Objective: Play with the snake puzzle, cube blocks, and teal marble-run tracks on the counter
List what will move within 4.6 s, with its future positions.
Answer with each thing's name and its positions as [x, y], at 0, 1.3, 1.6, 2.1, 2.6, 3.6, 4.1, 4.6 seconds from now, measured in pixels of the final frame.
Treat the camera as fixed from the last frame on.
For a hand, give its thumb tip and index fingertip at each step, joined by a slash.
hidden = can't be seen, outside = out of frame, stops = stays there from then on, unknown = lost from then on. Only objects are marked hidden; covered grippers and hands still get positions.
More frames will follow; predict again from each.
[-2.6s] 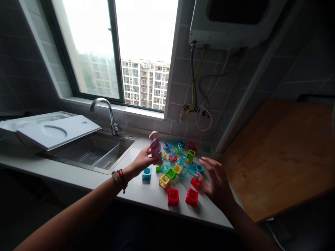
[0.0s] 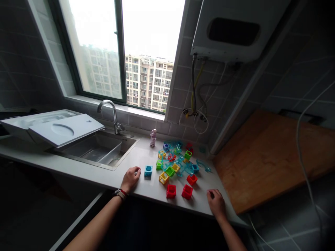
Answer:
teal cube block: [148, 171] [148, 171] [148, 171] [149, 169] [156, 178] [217, 184] [215, 189] [215, 187]
teal cube block: [195, 168] [195, 168] [195, 168] [195, 168] [195, 168] [195, 168] [195, 168] [201, 163]
left hand: [142, 170]/[141, 171] [147, 177]/[158, 176] [148, 181]/[157, 177] [147, 173]/[153, 164] [155, 180]/[152, 168] [189, 206]/[195, 193] [198, 169]/[200, 163] [203, 166]/[205, 161]
right hand: [208, 190]/[208, 193] [210, 191]/[209, 193] [208, 192]/[207, 193] [207, 192]/[207, 193] [183, 192]/[180, 187] [222, 187]/[218, 183] [214, 190]/[218, 187] [217, 189]/[218, 187]

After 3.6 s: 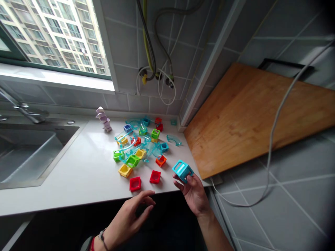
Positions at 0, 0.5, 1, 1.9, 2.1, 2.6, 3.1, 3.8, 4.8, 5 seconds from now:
teal cube block: [182, 171] [182, 167] [182, 165] [177, 177] [176, 180] [169, 184] [166, 187] [168, 188] [166, 195] [164, 199]
teal cube block: [164, 147] [164, 147] [169, 143] [157, 172] [156, 173] [158, 180] [155, 182] [156, 184] [153, 191] [150, 197]
left hand: [150, 208]/[156, 192] [166, 151]/[167, 143] [171, 146]/[173, 139] [156, 170]/[154, 162] [153, 171]/[153, 165] [157, 179]/[157, 171] [154, 176]/[156, 180] [155, 183]/[158, 175] [152, 190]/[157, 186] [147, 195]/[153, 193]
right hand: [186, 177]/[183, 170] [181, 170]/[186, 164] [184, 168]/[186, 164] [182, 179]/[182, 165] [180, 179]/[179, 173] [173, 180]/[170, 176] [167, 195]/[170, 176] [169, 198]/[171, 180] [166, 206]/[168, 186] [162, 212]/[165, 191]

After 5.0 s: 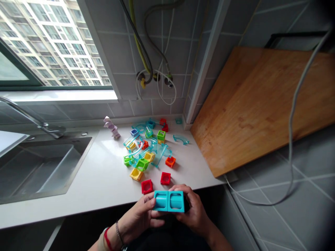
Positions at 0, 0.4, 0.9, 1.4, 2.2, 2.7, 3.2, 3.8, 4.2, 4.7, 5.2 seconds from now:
teal cube block: [176, 202] [174, 213] [198, 165] [197, 160] [195, 160] [195, 159] [194, 159] [194, 159] [194, 160] [196, 160] [188, 181]
teal cube block: [161, 201] [160, 211] [189, 160] [190, 156] [189, 156] [189, 155] [189, 155] [189, 154] [189, 155] [190, 155] [177, 177]
teal cube block: [151, 124] [151, 124] [151, 124] [151, 124] [152, 123] [155, 120] [157, 120] [152, 120] [153, 117] [145, 163] [150, 184]
left hand: [157, 199]/[163, 196] [156, 213]/[160, 201] unknown
right hand: [174, 215]/[175, 194] [171, 226]/[164, 204] [192, 168]/[194, 160] [192, 162]/[200, 152] [193, 160]/[196, 154] [191, 160]/[195, 153] [191, 160]/[195, 153] [191, 160]/[195, 153] [191, 160]/[195, 153] [191, 160]/[195, 155] [182, 181]/[183, 174]

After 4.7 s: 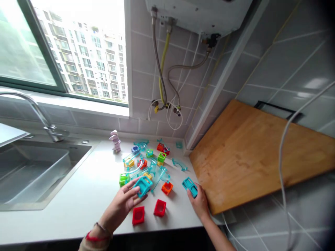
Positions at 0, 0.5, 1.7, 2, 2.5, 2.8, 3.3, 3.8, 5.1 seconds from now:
teal cube block: [193, 190] [185, 216] outside outside outside outside outside [198, 185] [195, 182]
teal cube block: [188, 184] [174, 208] [188, 250] outside outside outside outside [194, 185] [190, 186]
teal cube block: [143, 186] [143, 214] [167, 240] outside outside outside outside [188, 189] [185, 191]
left hand: [140, 188]/[142, 178] [142, 214]/[142, 204] [170, 234]/[166, 233] [171, 247]/[165, 244] outside outside outside outside [121, 184]/[121, 171]
right hand: [188, 190]/[193, 185] [180, 215]/[180, 206] outside/[186, 237] outside outside outside outside [188, 191]/[196, 187] [151, 204]/[149, 199]

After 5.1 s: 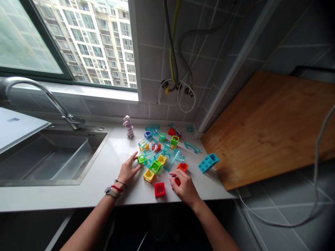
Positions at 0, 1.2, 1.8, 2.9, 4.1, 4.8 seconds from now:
green cube block: [142, 160] [149, 182] [149, 179] [151, 182] [152, 188] [155, 186]
green cube block: [155, 167] [162, 164] [165, 182] [173, 177] [163, 188] [169, 185]
red cube block: [160, 190] [160, 190] [157, 185] [161, 181] stops
left hand: [141, 164]/[138, 152] [153, 182]/[151, 172] [154, 181]/[150, 168] [152, 186]/[149, 179] [155, 193]/[158, 186] [154, 194]/[154, 179]
right hand: [171, 179]/[168, 175] [162, 165]/[159, 161] [169, 180]/[167, 171] [175, 179]/[175, 168] [159, 199]/[164, 175] [161, 200]/[169, 178]

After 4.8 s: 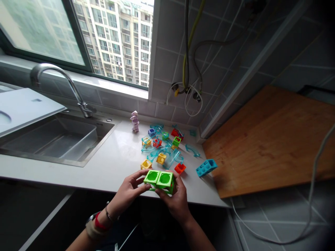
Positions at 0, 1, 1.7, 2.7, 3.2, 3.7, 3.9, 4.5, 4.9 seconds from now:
green cube block: [152, 178] [156, 185] [187, 182] [195, 178] [195, 178] [195, 178] stops
green cube block: [165, 181] [171, 186] [197, 190] [201, 186] stops
yellow cube block: [175, 147] [175, 147] [175, 147] [175, 147] [175, 147] [180, 141] [182, 139] [185, 141] [180, 137]
left hand: [150, 185]/[152, 172] [153, 195]/[154, 178] [166, 201]/[167, 175] unknown
right hand: [156, 192]/[166, 174] [160, 198]/[166, 174] [188, 191]/[192, 182] [193, 185]/[198, 178] [193, 185]/[197, 178] [193, 185]/[198, 177] [193, 184]/[200, 175] [185, 156]/[190, 144] [179, 142]/[180, 135]

